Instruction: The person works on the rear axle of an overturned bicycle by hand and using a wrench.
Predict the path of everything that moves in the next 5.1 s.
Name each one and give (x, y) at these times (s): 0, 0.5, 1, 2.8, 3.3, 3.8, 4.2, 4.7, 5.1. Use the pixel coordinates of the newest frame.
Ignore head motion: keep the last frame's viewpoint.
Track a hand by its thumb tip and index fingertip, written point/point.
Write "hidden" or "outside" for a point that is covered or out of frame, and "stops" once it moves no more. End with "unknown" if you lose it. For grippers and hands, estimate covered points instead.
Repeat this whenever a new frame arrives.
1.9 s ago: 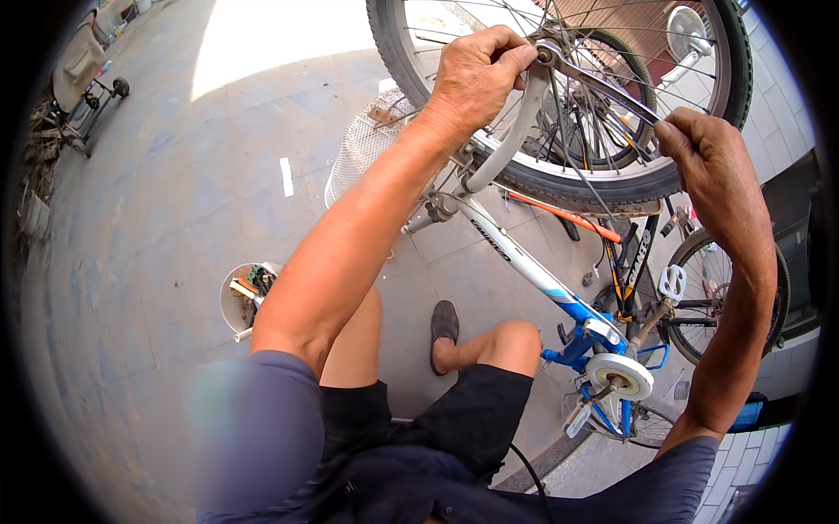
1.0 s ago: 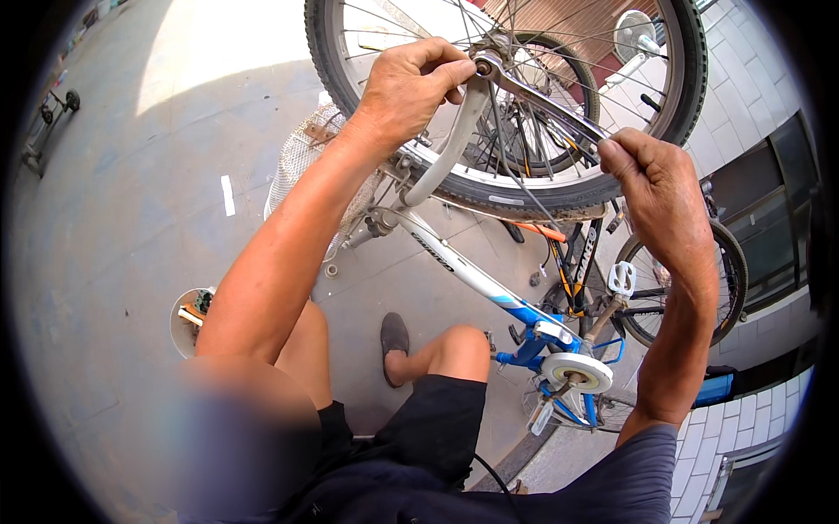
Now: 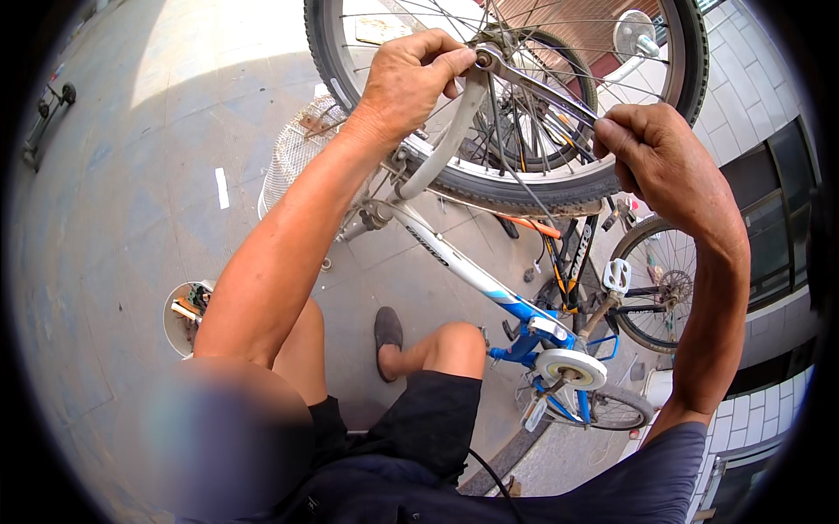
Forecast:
silver ring wrench: (544, 90) (538, 93) (536, 95) hidden hidden hidden (515, 139) (461, 312) hidden
left hand: (473, 56)/(473, 65) (473, 55)/(472, 65) (480, 102)/(465, 83) unknown
right hand: (598, 125)/(609, 160) (585, 131)/(602, 177) (581, 123)/(603, 171) unknown

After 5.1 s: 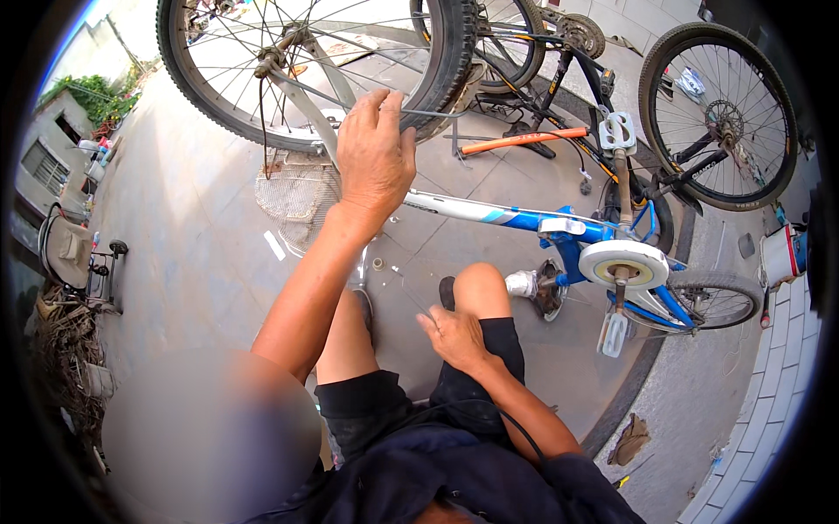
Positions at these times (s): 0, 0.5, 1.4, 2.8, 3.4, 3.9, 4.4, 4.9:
silver ring wrench: hidden hidden (410, 315) (400, 307) (399, 311) (406, 314) (530, 264) (531, 305)
silver-rimmed front wheel of the blue and white bicycle: (286, 47) (297, 45) (290, 45) (282, 43) (273, 46) (273, 52) (317, 74) (302, 44)
left hand: (404, 131)/(398, 98) (428, 145)/(425, 114) (442, 148)/(421, 125) (404, 120)/(380, 91) (392, 138)/(376, 118) (398, 140)/(384, 115) (344, 182)/(335, 168) (321, 169)/(309, 139)
right hand: (419, 319)/(437, 324) (415, 325)/(432, 329) (415, 325)/(432, 329) (413, 325)/(428, 326) (409, 326)/(426, 329) (411, 324)/(431, 329) (514, 283)/(513, 301) (522, 318)/(522, 331)

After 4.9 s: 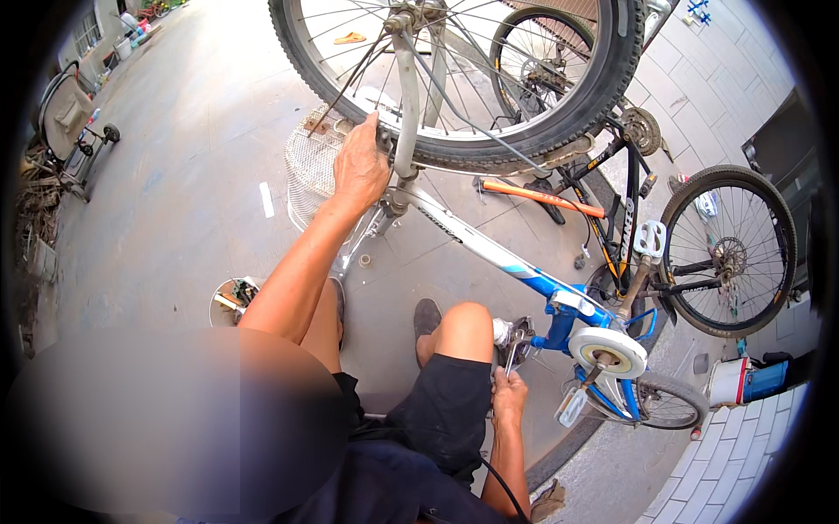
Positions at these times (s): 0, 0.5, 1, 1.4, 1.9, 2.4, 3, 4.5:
silver ring wrench: (510, 358) (503, 343) (474, 338) stops
silver-rimmed front wheel of the blue and white bicycle: (419, 18) (422, 19) (426, 18) (423, 16) (424, 16) (423, 22) (430, 58) (435, 55)
left hand: (371, 151)/(373, 115) (376, 145)/(381, 107) (362, 147)/(367, 113) (355, 144)/(360, 110) (347, 142)/(347, 125) (318, 105)/(317, 94) (386, 137)/(390, 125) (445, 150)/(446, 127)
right hand: (498, 366)/(494, 378) (487, 357)/(482, 367) (465, 354)/(467, 358) stops

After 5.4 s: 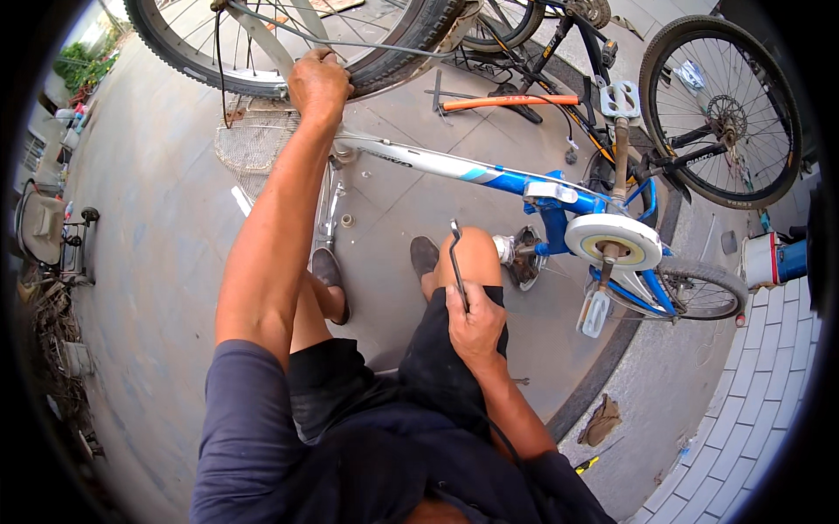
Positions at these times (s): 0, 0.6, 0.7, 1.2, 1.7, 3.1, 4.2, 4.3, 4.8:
silver-rimmed front wheel of the blue and white bicycle: (262, 10) outside outside outside outside outside outside outside outside

